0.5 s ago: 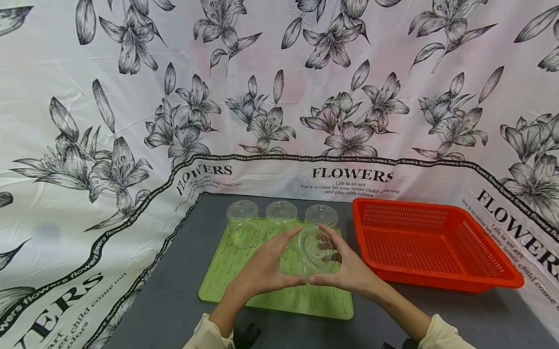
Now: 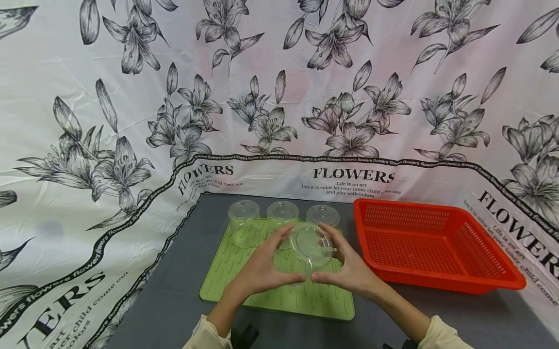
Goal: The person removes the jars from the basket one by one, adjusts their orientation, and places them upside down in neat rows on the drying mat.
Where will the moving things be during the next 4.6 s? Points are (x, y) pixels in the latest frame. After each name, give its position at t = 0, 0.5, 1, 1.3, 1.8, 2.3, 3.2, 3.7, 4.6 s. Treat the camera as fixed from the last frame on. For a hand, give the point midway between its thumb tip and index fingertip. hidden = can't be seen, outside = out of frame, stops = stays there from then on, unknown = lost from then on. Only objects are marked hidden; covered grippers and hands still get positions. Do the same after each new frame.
clear plastic jar: (307, 252) (304, 253) (304, 255) (301, 255) (295, 257) (283, 258) (245, 259) (236, 257) (234, 255)
left hand: (305, 249) (303, 248) (301, 250) (295, 249) (252, 243) (229, 249) (222, 261) (220, 266) (221, 267)
right hand: (319, 247) (317, 245) (313, 247) (311, 248) (305, 248) (292, 248) (255, 249) (246, 245) (246, 246)

